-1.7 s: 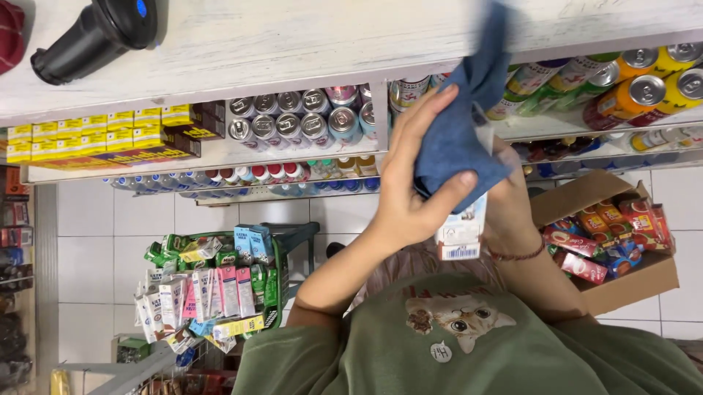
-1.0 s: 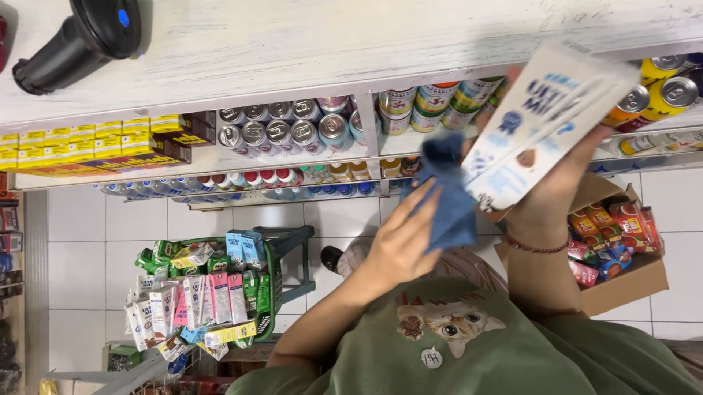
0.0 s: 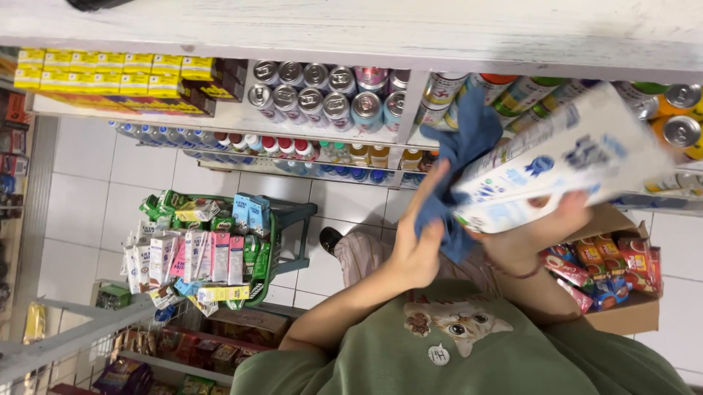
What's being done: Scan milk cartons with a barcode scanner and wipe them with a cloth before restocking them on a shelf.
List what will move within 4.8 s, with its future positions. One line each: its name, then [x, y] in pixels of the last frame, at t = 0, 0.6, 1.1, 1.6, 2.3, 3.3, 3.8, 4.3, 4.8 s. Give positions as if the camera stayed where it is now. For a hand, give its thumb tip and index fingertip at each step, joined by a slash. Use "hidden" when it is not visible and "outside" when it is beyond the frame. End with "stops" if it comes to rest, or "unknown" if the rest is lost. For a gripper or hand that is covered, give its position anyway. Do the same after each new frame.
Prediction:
blue cloth: [456, 170] [379, 197] [149, 21] outside stops
red striped cloth: hidden hidden hidden hidden [156, 96] [253, 137] [375, 173] [448, 194] [508, 121]
white and brown Ultra Milk carton: [560, 162] [444, 205] [395, 120] [336, 125] [301, 83] [418, 131] [485, 159] [520, 137] [526, 126]
left hand: [437, 217]/[445, 167] [356, 186]/[383, 182] [127, 37]/[102, 14] unknown
right hand: [583, 192]/[559, 137] [399, 233]/[445, 170] [395, 129]/[398, 89] [341, 122]/[328, 104] [291, 132]/[289, 102] [344, 191]/[351, 139] [492, 199]/[497, 129] [506, 165]/[504, 139] [497, 173]/[491, 117]

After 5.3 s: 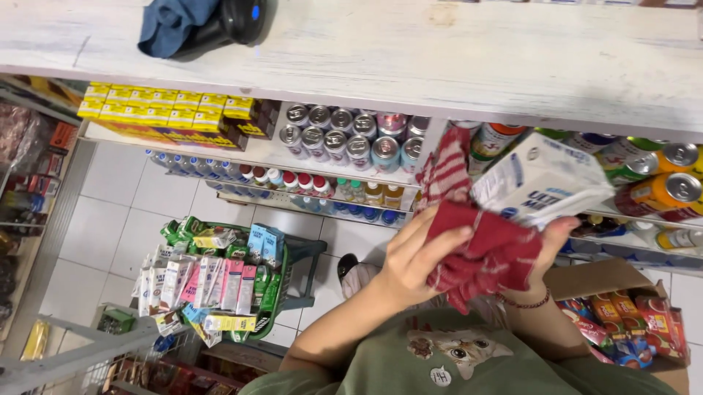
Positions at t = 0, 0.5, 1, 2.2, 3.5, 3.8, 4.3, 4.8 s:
red striped cloth: [478, 241] [161, 55] outside outside hidden hidden hidden hidden
black barcode scanner: [233, 22] [233, 22] [233, 22] [250, 187] [230, 11] stops
white and brown Ultra Milk carton: [540, 184] [476, 162] [399, 163] [433, 138] [528, 102] [635, 15] [619, 7] [608, 9]
left hand: [483, 260]/[467, 220] [186, 89]/[160, 58] [204, 38]/[206, 20] [210, 233]/[249, 179] [491, 139]/[511, 64] [571, 42]/outside [589, 27]/outside [588, 18]/outside
right hand: [577, 220]/[530, 179] [509, 173]/[479, 120] [416, 172]/[404, 149] [427, 136]/[450, 121] [500, 136]/[581, 69] [649, 37]/outside [644, 30]/[679, 15] [640, 27]/outside

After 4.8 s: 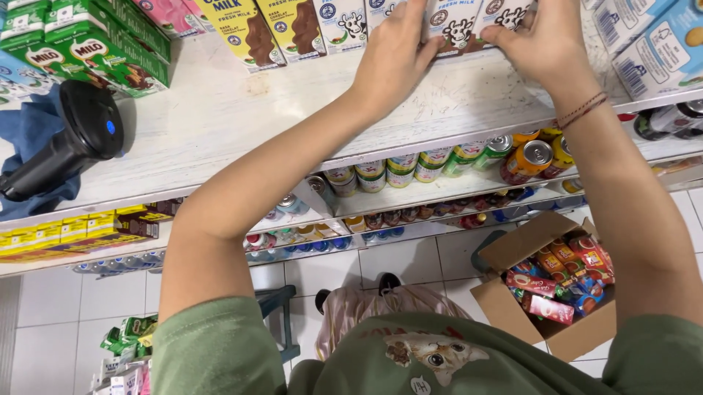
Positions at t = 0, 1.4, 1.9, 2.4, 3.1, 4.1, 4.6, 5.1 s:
white and green Ultra Milk carton: hidden hidden hidden hidden [206, 355] [207, 279] [241, 277] [232, 279]
left hand: [440, 36]/outside [113, 141]/[93, 138] unknown

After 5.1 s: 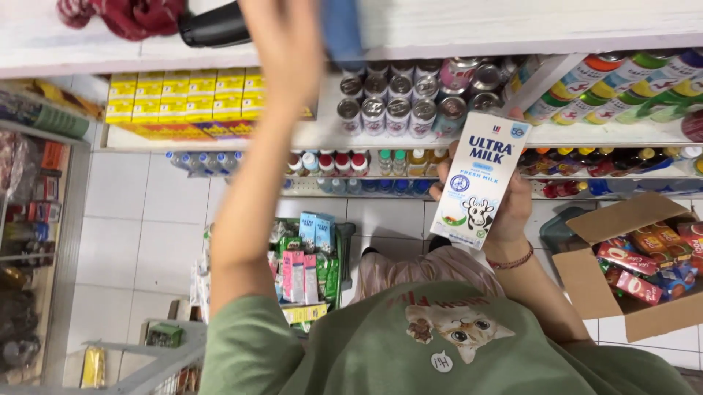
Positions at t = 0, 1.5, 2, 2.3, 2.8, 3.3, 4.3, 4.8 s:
blue cloth: hidden [513, 187] [688, 231] [558, 242] [663, 217] [694, 227] [662, 185] [663, 247]
white and green Ultra Milk carton: [479, 179] [653, 186] [683, 154] [687, 163] [602, 261] [702, 180] [624, 214] [677, 153]
right hand: [519, 171]/[468, 135] outside/[637, 153] [695, 183]/[666, 146] outside [581, 235]/[583, 191] outside/[650, 154] [609, 253]/[588, 196] outside/[637, 153]

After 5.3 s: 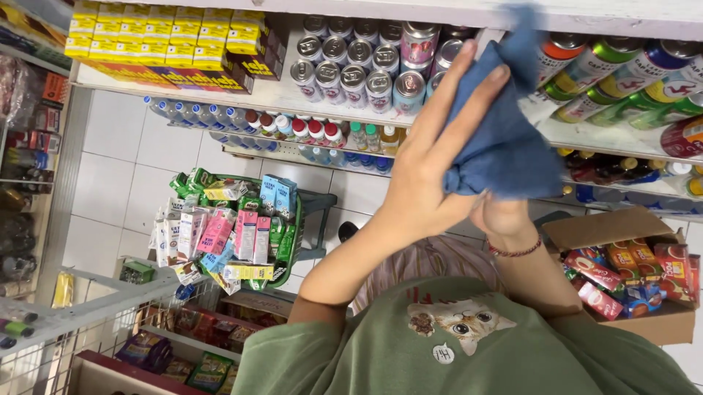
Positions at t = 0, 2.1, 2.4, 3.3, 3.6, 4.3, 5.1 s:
blue cloth: [503, 126] outside stops
red striped cloth: hidden hidden outside [272, 121] [190, 32] [163, 47] [231, 124]
white and green Ultra Milk carton: hidden [400, 121] [364, 147] [418, 79] [412, 81] [396, 84] [380, 101]
right hand: [510, 162]/[482, 110] [405, 129]/[387, 106] [375, 144]/[360, 105] [435, 98]/[422, 84] [345, 136]/[349, 98] [361, 131]/[365, 96] [412, 128]/[413, 63]

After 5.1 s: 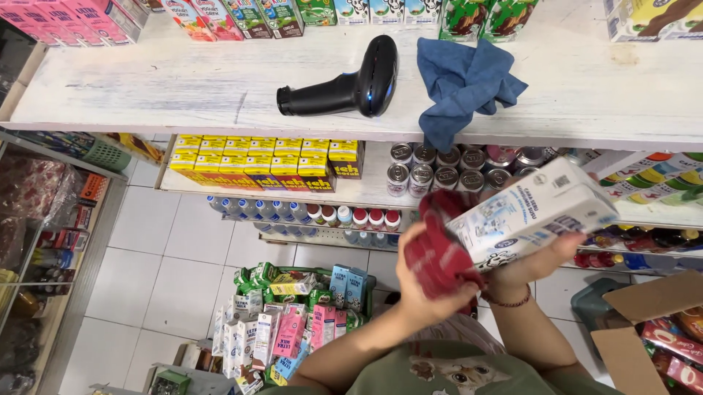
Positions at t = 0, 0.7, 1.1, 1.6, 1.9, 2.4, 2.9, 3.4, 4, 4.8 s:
red striped cloth: [439, 250] [482, 219] [484, 214] [415, 233] [417, 253] [218, 49] [203, 66] stops
black barcode scanner: [351, 88] [351, 88] [351, 88] [351, 88] [351, 88] [351, 88] [370, 67] [444, 243] [342, 51] [348, 50]
white and green Ultra Milk carton: [529, 214] [533, 210] [535, 208] [510, 272] [523, 219] [531, 171] [539, 173] [577, 171] [572, 184] [599, 158]
left hand: [476, 289]/[432, 237] [486, 269]/[480, 203] [478, 252]/[471, 216] [439, 252]/[414, 210] [416, 251]/[398, 207] [280, 61]/[245, 12] [343, 100]/[348, 50] [415, 290]/[417, 248] [311, 98]/[290, 56] [564, 201]/[570, 124]
right hand: [583, 244]/[555, 181] [487, 215]/[459, 180] [492, 239]/[491, 202] [485, 293]/[503, 207] [457, 250]/[508, 186] [526, 161]/[531, 141] [532, 167]/[541, 148] [574, 162]/[583, 147] [597, 193]/[587, 147] [586, 181]/[644, 135]

